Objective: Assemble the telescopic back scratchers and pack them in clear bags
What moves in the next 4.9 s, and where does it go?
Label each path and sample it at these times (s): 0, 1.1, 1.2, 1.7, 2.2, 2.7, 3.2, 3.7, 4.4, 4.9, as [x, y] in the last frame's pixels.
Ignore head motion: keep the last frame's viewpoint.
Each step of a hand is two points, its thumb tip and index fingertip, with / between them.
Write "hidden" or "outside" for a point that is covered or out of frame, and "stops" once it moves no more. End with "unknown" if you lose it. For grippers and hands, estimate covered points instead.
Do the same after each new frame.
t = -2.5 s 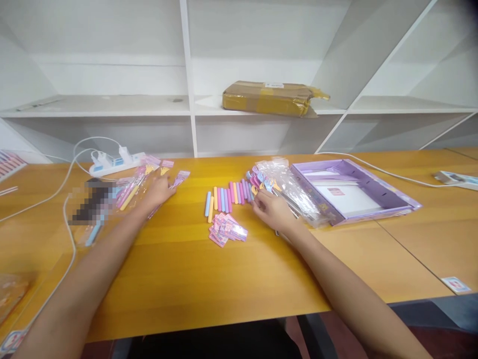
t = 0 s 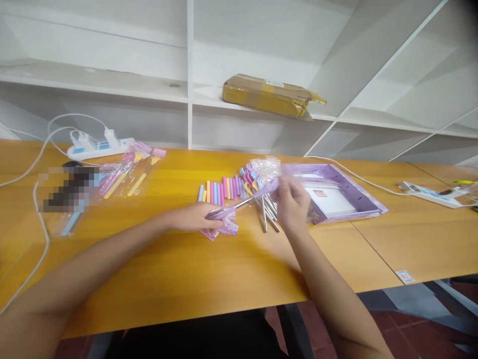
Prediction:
purple-claw back scratcher: [238, 205] [233, 202] [230, 197] [227, 189] [258, 229] [274, 229] [309, 205] [275, 202] hidden hidden
purple handle grip: [211, 215] [197, 229] [197, 226] [202, 205] [226, 227] [214, 210] [205, 197] [198, 187] [194, 186] [194, 186]
yellow-claw back scratcher: [149, 168] [149, 168] [149, 168] [149, 168] [149, 168] [149, 168] [149, 168] [149, 168] [152, 171] [189, 189]
yellow handle grip: [137, 184] [137, 184] [137, 184] [137, 184] [137, 184] [137, 184] [137, 184] [137, 184] [154, 205] [169, 222]
clear plastic bag: [258, 195] [387, 143] [346, 145] [284, 174] [281, 183] hidden hidden hidden hidden hidden
clear plastic bag: [143, 176] [143, 176] [143, 176] [143, 176] [143, 176] [143, 176] [143, 176] [143, 176] [150, 174] [180, 203]
pink label card: [159, 153] [159, 153] [159, 153] [159, 153] [159, 153] [159, 153] [159, 153] [159, 153] [163, 156] [202, 166]
left hand: [227, 230]/[222, 229] [222, 223]/[223, 225] [222, 214]/[224, 217] [221, 202]/[221, 205] [220, 224]/[220, 228] [200, 207]/[198, 213] unknown
right hand: [280, 180]/[270, 194] [384, 93]/[381, 108] [319, 134]/[321, 141] [274, 167]/[278, 158] [226, 216]/[241, 235] [269, 220]/[283, 243] [300, 193]/[314, 198] [274, 195]/[275, 197] [250, 191]/[254, 200] [238, 196]/[238, 197]

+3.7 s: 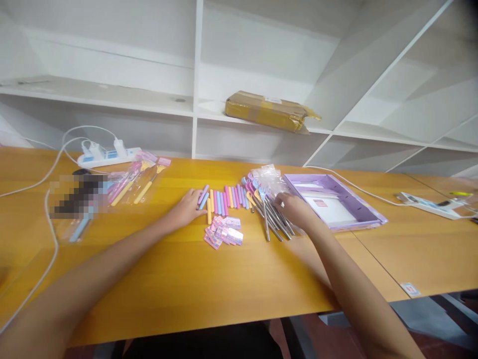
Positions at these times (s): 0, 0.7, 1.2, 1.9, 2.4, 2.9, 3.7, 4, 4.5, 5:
yellow-claw back scratcher: [155, 177] [159, 178] [194, 197] [215, 246] [206, 239] [215, 229] [245, 223] [244, 222] [237, 199] [264, 239]
yellow handle grip: [143, 192] [161, 212] [176, 229] [187, 287] [168, 274] [185, 250] [217, 232] [217, 228] [215, 211] [227, 229]
clear plastic bag: [149, 184] [157, 181] [187, 210] [207, 266] [186, 264] [207, 240] [355, 173] [376, 147] [281, 193] [281, 193]
pink label card: [164, 162] [170, 164] [207, 174] [234, 214] [251, 203] [237, 232] hidden hidden hidden hidden
left hand: [207, 211]/[207, 196] [160, 185]/[157, 175] [197, 202]/[197, 190] [233, 230]/[230, 222] [226, 229]/[228, 222] [231, 234]/[225, 239] [225, 255]/[222, 250] [227, 239]/[217, 245] [225, 221]/[214, 223] [213, 222]/[214, 227]
right hand: [277, 204]/[278, 206] [255, 199]/[258, 208] [242, 204]/[243, 205] [244, 207]/[243, 203] [252, 197]/[250, 205] [243, 205]/[242, 204] [367, 168]/[355, 177] [366, 131]/[363, 135] [248, 199]/[248, 191] [235, 222]/[251, 243]

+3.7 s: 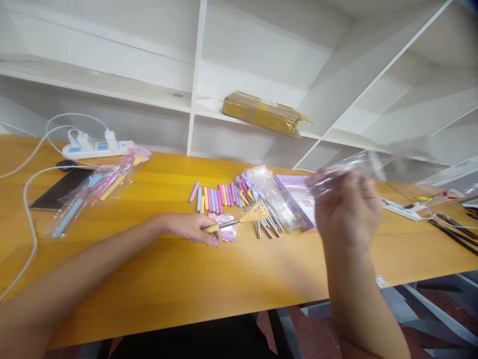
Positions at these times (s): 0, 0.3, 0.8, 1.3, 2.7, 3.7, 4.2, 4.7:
yellow-claw back scratcher: [239, 219] [238, 219] [233, 197] [256, 236] [290, 282] [280, 272] [332, 318] [321, 229]
yellow handle grip: [211, 228] [212, 225] [210, 208] [221, 226] [237, 251] hidden hidden hidden
clear plastic bag: [344, 175] [360, 152] [275, 192] [275, 192] [275, 192] hidden hidden hidden
left hand: [219, 251]/[216, 246] [222, 236]/[211, 241] [219, 218]/[208, 220] [207, 219]/[207, 224] [223, 234]/[220, 248] [221, 236]/[218, 247] unknown
right hand: [352, 171]/[342, 179] [351, 138]/[349, 141] [242, 197]/[242, 189] [230, 219]/[244, 240] [248, 250]/[261, 275] [236, 240]/[244, 268] [287, 263]/[290, 294] [298, 224]/[305, 240]

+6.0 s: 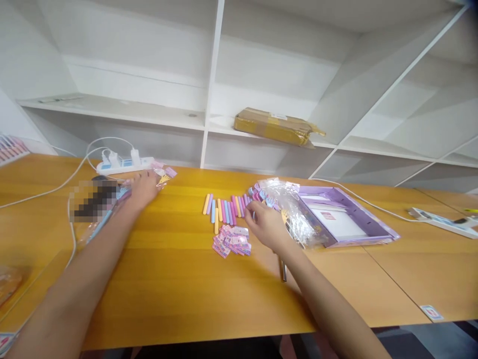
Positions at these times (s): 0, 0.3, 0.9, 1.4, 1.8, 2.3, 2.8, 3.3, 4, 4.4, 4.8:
yellow-claw back scratcher: [160, 183] [163, 186] [224, 237] [226, 248] [224, 243] [220, 221] [248, 223] [241, 216] [273, 248] [271, 251] [274, 257]
yellow handle grip: hidden hidden [204, 268] [205, 285] [202, 274] [205, 247] [221, 239] [212, 239] hidden hidden hidden
clear plastic bag: [155, 186] [158, 188] [216, 252] [221, 264] [219, 257] [217, 231] [293, 203] [405, 159] [307, 212] [307, 212] hidden
pink label card: [170, 173] [177, 178] [243, 209] [243, 217] [245, 216] [242, 233] hidden hidden hidden hidden hidden
left hand: [161, 185]/[155, 175] [165, 190]/[163, 185] [236, 229]/[235, 212] [239, 238]/[243, 227] [238, 239]/[243, 231] [235, 212]/[228, 207] [239, 239]/[233, 241] [233, 233]/[235, 234] [240, 242]/[244, 234] [231, 241]/[237, 232] [226, 235]/[230, 238]
right hand: [248, 212]/[248, 216] [248, 215]/[249, 221] [242, 216]/[246, 205] [250, 217]/[248, 218] [252, 210]/[251, 215] [241, 223]/[242, 217] [303, 191]/[294, 194] [364, 154]/[358, 143] [244, 240]/[249, 255] [249, 236]/[262, 258] [255, 240]/[265, 265]

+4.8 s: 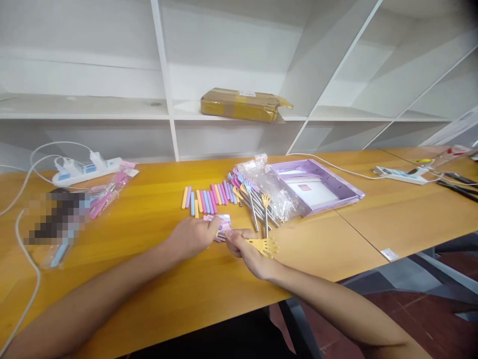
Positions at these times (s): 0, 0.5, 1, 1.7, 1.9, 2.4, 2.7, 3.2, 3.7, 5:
yellow-claw back scratcher: [248, 242] [255, 248] [258, 247] [294, 233] [249, 205] [246, 212] stops
yellow handle grip: hidden hidden hidden [162, 192] [174, 196] [181, 200] stops
pink-claw back scratcher: [114, 185] [114, 185] [114, 185] [114, 185] [114, 185] [114, 185] [114, 188] [119, 185] [180, 233] [185, 227]
pink handle grip: [99, 206] [99, 206] [99, 206] [99, 206] [99, 206] [99, 206] [107, 217] [124, 237] [148, 266] [164, 258]
clear plastic bag: [107, 195] [107, 195] [107, 195] [107, 195] [107, 195] [107, 195] [111, 192] [116, 189] [168, 245] [178, 240]
pink label card: hidden hidden hidden hidden hidden [122, 171] [123, 169] [129, 166] [213, 197] [221, 218]
left hand: [204, 229]/[209, 231] [213, 227]/[212, 235] [210, 224]/[206, 238] [168, 197]/[164, 190] [178, 202]/[170, 188] [165, 196]/[168, 191] [124, 190]/[114, 181] [126, 190]/[118, 175] [201, 229]/[209, 203] [197, 222]/[205, 226]
right hand: [227, 230]/[241, 251] [235, 235]/[252, 256] [217, 229]/[234, 249] [274, 232]/[297, 243] [248, 203]/[259, 205] [246, 206]/[249, 208] [244, 203]/[251, 209] [254, 198]/[260, 206] [219, 209]/[224, 190] [227, 207]/[227, 211]

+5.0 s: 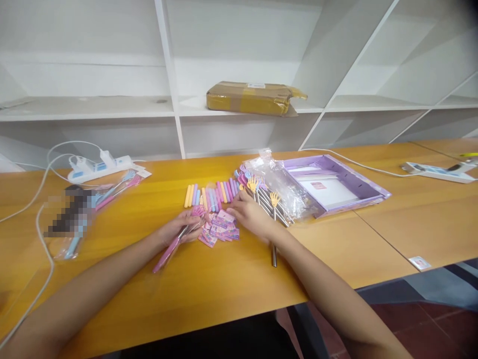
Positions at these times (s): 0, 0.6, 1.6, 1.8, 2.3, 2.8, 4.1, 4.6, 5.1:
yellow-claw back scratcher: [274, 227] [274, 227] [274, 227] [264, 232] [268, 219] [261, 218] [266, 217] stops
pink-claw back scratcher: [187, 225] [216, 230] [216, 225] [216, 225] [216, 224] [213, 222] [240, 253] [309, 214] [259, 202]
pink handle grip: [167, 255] [193, 256] [188, 249] [188, 249] [188, 248] [195, 247] hidden [177, 194] [185, 198]
clear plastic bag: [179, 238] [225, 212] [275, 182] [267, 184] stops
left hand: [200, 220]/[209, 224] [210, 245]/[219, 247] [211, 245]/[220, 245] [211, 246]/[220, 246] [211, 247]/[219, 245] [213, 230]/[218, 238] [205, 231]/[199, 238] [179, 197]/[174, 186] [157, 191]/[158, 183]
right hand: [232, 206]/[232, 209] [262, 181]/[254, 190] [282, 171]/[284, 163] [276, 198]/[285, 204] [272, 208]/[278, 214] [259, 202]/[266, 207] [220, 241]/[238, 254] [296, 221]/[325, 233] [260, 198]/[261, 199]

